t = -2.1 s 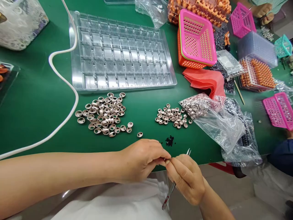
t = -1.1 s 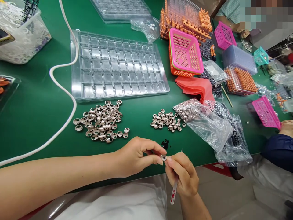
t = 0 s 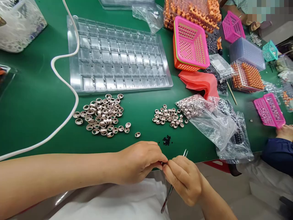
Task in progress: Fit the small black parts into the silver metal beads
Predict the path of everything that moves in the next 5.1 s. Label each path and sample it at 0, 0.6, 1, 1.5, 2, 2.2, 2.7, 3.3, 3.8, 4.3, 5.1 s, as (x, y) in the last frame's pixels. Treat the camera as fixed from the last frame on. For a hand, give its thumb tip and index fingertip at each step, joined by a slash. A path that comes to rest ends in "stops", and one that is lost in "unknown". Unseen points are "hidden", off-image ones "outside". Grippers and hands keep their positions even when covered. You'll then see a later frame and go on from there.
metal tweezers: (173, 184) (177, 171) (179, 172) (178, 171) (179, 169) (179, 168) (188, 150) (208, 167) (196, 163) (183, 154) (181, 154)
silver metal bead: (163, 163) (165, 153) (166, 152) (166, 153) (165, 153) (165, 152) (157, 143) (155, 142) (156, 142) stops
left hand: (163, 162)/(168, 168) (164, 154)/(167, 154) (165, 156)/(167, 153) (165, 157)/(168, 155) (165, 158)/(166, 155) (165, 157)/(166, 154) (155, 143)/(158, 143) (154, 144)/(156, 142) (155, 143)/(157, 142) (156, 143)/(156, 145) (157, 143)/(155, 146)
right hand: (173, 178)/(161, 171) (171, 161)/(165, 157) (169, 155)/(169, 153) (169, 156)/(168, 154) (168, 156)/(167, 153) (168, 156)/(167, 154) (184, 153)/(198, 143) (221, 179)/(199, 135) (186, 157)/(178, 146) (165, 148)/(165, 146) (164, 146)/(163, 146)

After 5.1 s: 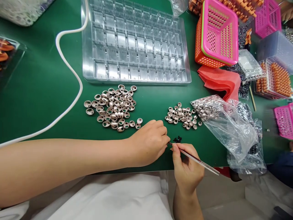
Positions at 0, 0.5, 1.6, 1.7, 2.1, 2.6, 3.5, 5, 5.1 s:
metal tweezers: (194, 159) (193, 161) (209, 160) (210, 161) (208, 161) (206, 162) (205, 161) (208, 157) (207, 158)
silver metal bead: (168, 144) (168, 144) (174, 150) (175, 153) (174, 155) (156, 133) hidden hidden hidden
left hand: (167, 143)/(165, 146) (168, 143)/(165, 145) (172, 153)/(177, 151) (173, 156)/(179, 154) (173, 158)/(179, 156) (153, 132)/(158, 134) (164, 124)/(164, 119) (173, 139)/(175, 137) (172, 139)/(175, 136)
right hand: (174, 148)/(174, 148) (174, 147)/(174, 148) (198, 150)/(198, 152) (197, 151)/(197, 154) (194, 151)/(196, 154) (191, 152)/(191, 153) (191, 154)/(191, 149) (198, 151)/(198, 147) (196, 152)/(197, 149)

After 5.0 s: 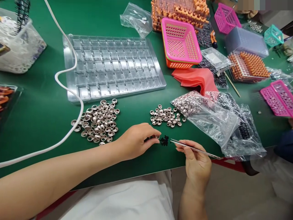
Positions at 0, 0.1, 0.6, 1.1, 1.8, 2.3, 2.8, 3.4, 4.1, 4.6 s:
metal tweezers: (195, 149) (194, 150) (188, 152) (187, 153) (186, 159) (189, 161) (182, 160) (180, 160) (178, 163) (195, 165)
small black part: hidden hidden hidden hidden hidden (163, 143) (158, 138) stops
right hand: (185, 146)/(185, 142) (183, 147)/(183, 144) (176, 150)/(178, 146) (175, 150)/(175, 147) (173, 153)/(173, 149) (176, 154)/(177, 151) (169, 152)/(171, 149) (168, 152)/(170, 148) (167, 153)/(167, 150) (189, 160)/(181, 154)

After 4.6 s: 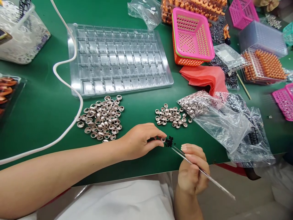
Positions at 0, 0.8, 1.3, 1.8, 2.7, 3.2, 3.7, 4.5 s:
metal tweezers: (202, 171) (177, 179) (174, 187) stops
silver metal bead: (163, 140) (165, 159) (165, 163) (166, 163) (167, 163) (167, 164) (166, 163) (167, 161)
left hand: (165, 143)/(167, 140) (168, 166)/(172, 161) (167, 166)/(171, 166) (168, 164)/(173, 166) (166, 162)/(173, 165) (167, 162)/(172, 166) (165, 162)/(171, 166) (167, 163)/(173, 162)
right hand: (195, 165)/(188, 158) (172, 168)/(166, 163) (176, 178)/(163, 169) (175, 176)/(164, 168) (179, 182)/(165, 168) (178, 182)/(164, 170) (174, 178)/(163, 171) (178, 176)/(166, 169)

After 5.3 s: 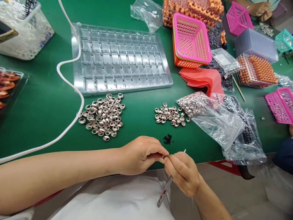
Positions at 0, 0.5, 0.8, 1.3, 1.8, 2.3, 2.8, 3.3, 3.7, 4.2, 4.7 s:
metal tweezers: (171, 178) (170, 178) (174, 173) (184, 175) (177, 176) (173, 182) (176, 183) (190, 162) (200, 152) (208, 167) (185, 158)
silver metal bead: (164, 157) (164, 156) (166, 153) (166, 150) (166, 155) (166, 160) (165, 160) (167, 150) (167, 150) (157, 142) (157, 142)
left hand: (164, 155)/(170, 159) (164, 155)/(169, 158) (165, 155)/(168, 155) (166, 156)/(167, 150) (167, 160)/(169, 156) (166, 159)/(170, 162) (165, 159)/(169, 162) (167, 156)/(167, 150) (166, 154)/(167, 150) (156, 141)/(158, 142) (155, 143)/(158, 143)
right hand: (171, 169)/(162, 165) (171, 168)/(161, 161) (169, 159)/(165, 157) (173, 157)/(176, 155) (171, 162)/(167, 159) (172, 172)/(163, 165) (168, 165)/(164, 164) (177, 160)/(187, 150) (194, 157)/(203, 150) (198, 157)/(197, 148) (171, 153)/(173, 147)

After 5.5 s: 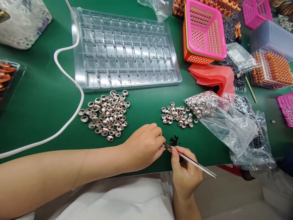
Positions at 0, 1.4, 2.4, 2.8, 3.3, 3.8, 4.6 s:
metal tweezers: (190, 161) (189, 155) (187, 160) (189, 160) (204, 157) stops
silver metal bead: (164, 145) (164, 144) (164, 144) (165, 144) (171, 151) (174, 157) (174, 143)
left hand: (163, 145)/(161, 145) (163, 145)/(163, 144) (163, 145)/(163, 144) (163, 144)/(162, 145) (169, 154)/(173, 152) (172, 160)/(179, 156) (181, 141)/(173, 151)
right hand: (173, 152)/(174, 149) (174, 147)/(174, 147) (172, 149)/(173, 149) (173, 149)/(172, 149) (194, 148)/(194, 150) (193, 150)/(193, 152) (193, 151)/(193, 152)

